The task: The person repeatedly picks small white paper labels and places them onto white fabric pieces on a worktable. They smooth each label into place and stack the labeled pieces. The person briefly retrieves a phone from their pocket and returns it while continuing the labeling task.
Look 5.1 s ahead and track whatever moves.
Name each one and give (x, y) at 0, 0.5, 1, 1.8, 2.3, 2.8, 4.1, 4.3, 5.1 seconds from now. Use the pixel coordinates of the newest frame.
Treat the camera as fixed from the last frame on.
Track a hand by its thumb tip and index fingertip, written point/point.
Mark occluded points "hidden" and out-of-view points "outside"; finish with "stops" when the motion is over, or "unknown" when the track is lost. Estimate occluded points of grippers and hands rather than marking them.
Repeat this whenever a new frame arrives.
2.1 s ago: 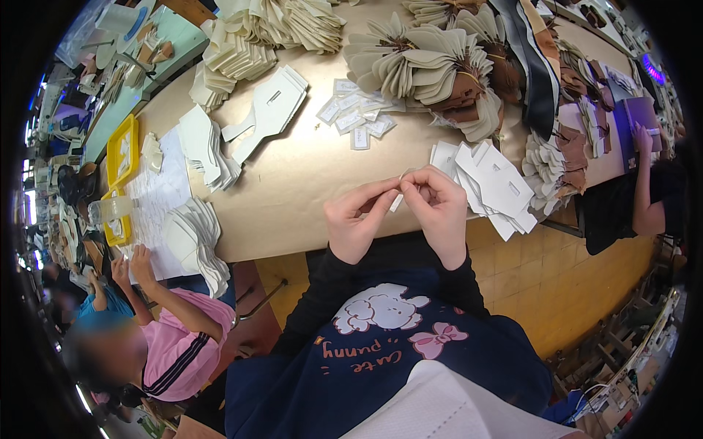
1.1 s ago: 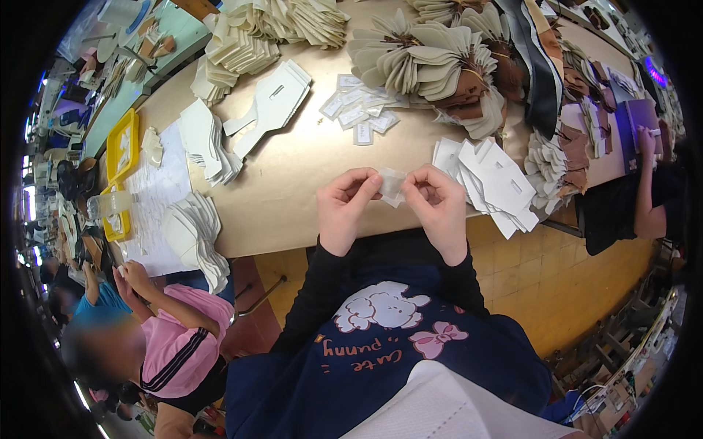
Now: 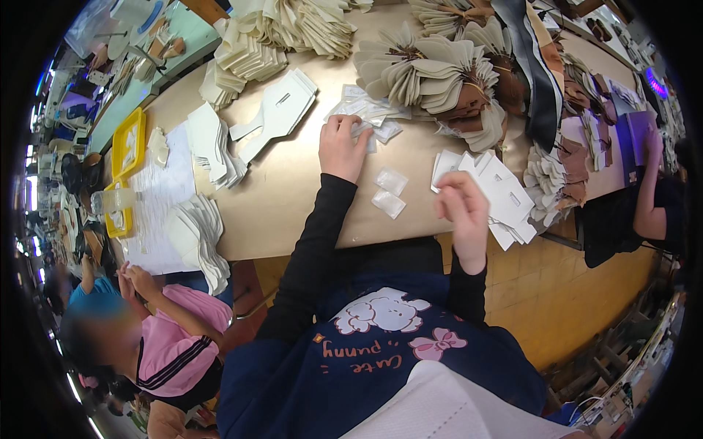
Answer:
small white label: hidden hidden (319, 107) (330, 152) (326, 151) (315, 162) (354, 183) (355, 184) (361, 186)
small white label: hidden hidden (336, 111) (346, 155) (343, 155) (366, 134) (417, 134) stops
left hand: (367, 131)/(357, 123) (365, 132)/(359, 128) (319, 113)/(320, 110) (321, 150)/(320, 147) (315, 152)/(314, 150) (299, 159)/(300, 155) (349, 175)/(346, 165) (356, 176)/(347, 161) (365, 186)/(347, 169)
right hand: (443, 192)/(436, 184) (376, 148)/(378, 142) (378, 151)/(378, 142) (383, 127)/(387, 115) (356, 164)/(362, 158) (379, 136)/(383, 115) (371, 172)/(371, 167) (372, 174)/(372, 171) (380, 178)/(383, 176)

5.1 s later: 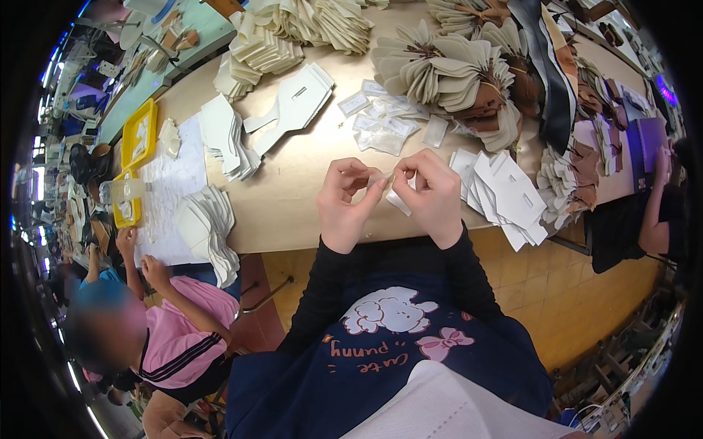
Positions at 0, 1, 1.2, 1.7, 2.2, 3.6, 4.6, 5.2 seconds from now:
small white label: (379, 181) (331, 161) (334, 166) (327, 166) stops
small white label: hidden hidden hidden (385, 138) (388, 154) (396, 167) (387, 184) (362, 171)
left hand: (381, 182)/(364, 164) (334, 177)/(343, 170) (336, 189)/(345, 178) (382, 146)/(375, 133) (386, 167)/(387, 138) (395, 184)/(399, 153) (367, 186)/(367, 180) (375, 145)/(369, 123)
right hand: (397, 174)/(400, 172) (427, 144)/(437, 125) (422, 146)/(427, 131) (395, 146)/(397, 135) (394, 164)/(393, 155) (401, 173)/(404, 170) (452, 177)/(455, 184) (473, 184)/(472, 182)

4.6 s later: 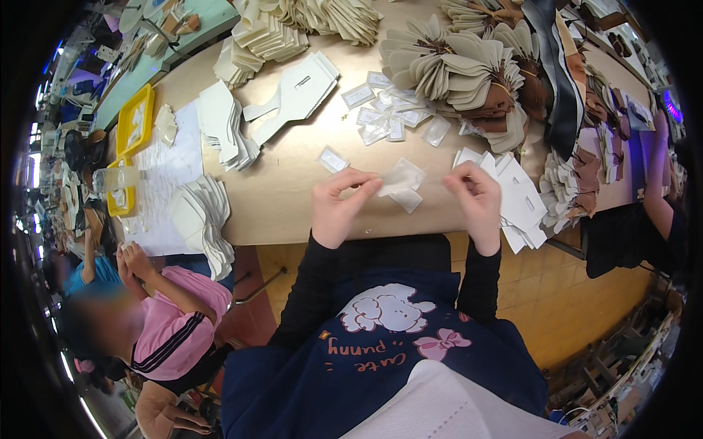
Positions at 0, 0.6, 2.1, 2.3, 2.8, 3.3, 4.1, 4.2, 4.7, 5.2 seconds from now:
small white label: (393, 182) (366, 167) stops
small white label: (373, 132) (376, 128) (383, 176) (378, 176) (373, 168) (382, 169) (386, 179) (388, 179) (389, 189) (392, 201)
left hand: (369, 181)/(370, 175) (377, 139)/(372, 116) (382, 189)/(393, 182) (379, 191)/(390, 185) (365, 177)/(364, 165) (369, 177)/(372, 164) (375, 184)/(377, 172) (375, 185)/(377, 173) (378, 191)/(381, 176) (379, 194)/(379, 180)
right hand: (456, 176)/(459, 183) (477, 185)/(476, 182) (389, 144)/(386, 146) (385, 159)/(383, 164) (420, 131)/(422, 120) (387, 179)/(389, 172) (389, 179)/(392, 175) stops

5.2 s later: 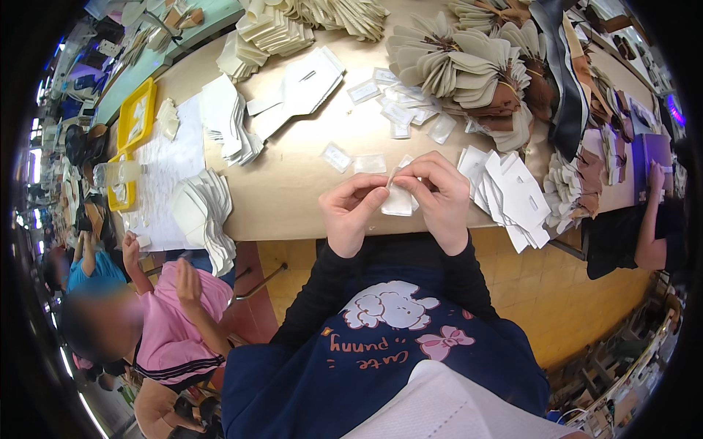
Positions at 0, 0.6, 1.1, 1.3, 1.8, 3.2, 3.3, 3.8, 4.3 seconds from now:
small white label: (397, 198) (397, 210) (398, 213) (399, 215) (399, 194) (373, 139) stops
left hand: (384, 191)/(384, 177) (369, 174)/(381, 186) (374, 181)/(385, 190) (375, 185)/(381, 193) (390, 189)/(385, 187) (369, 104)/(361, 86) (368, 110)/(361, 96) (364, 104)/(360, 104) (368, 107)/(361, 106)
right hand: (397, 178)/(400, 174) (389, 199)/(394, 191) (390, 200)/(395, 192) (389, 201)/(395, 190) (411, 176)/(407, 174) (527, 185)/(535, 173) (520, 193)/(532, 177) (485, 187)/(480, 181) (480, 190)/(473, 185)

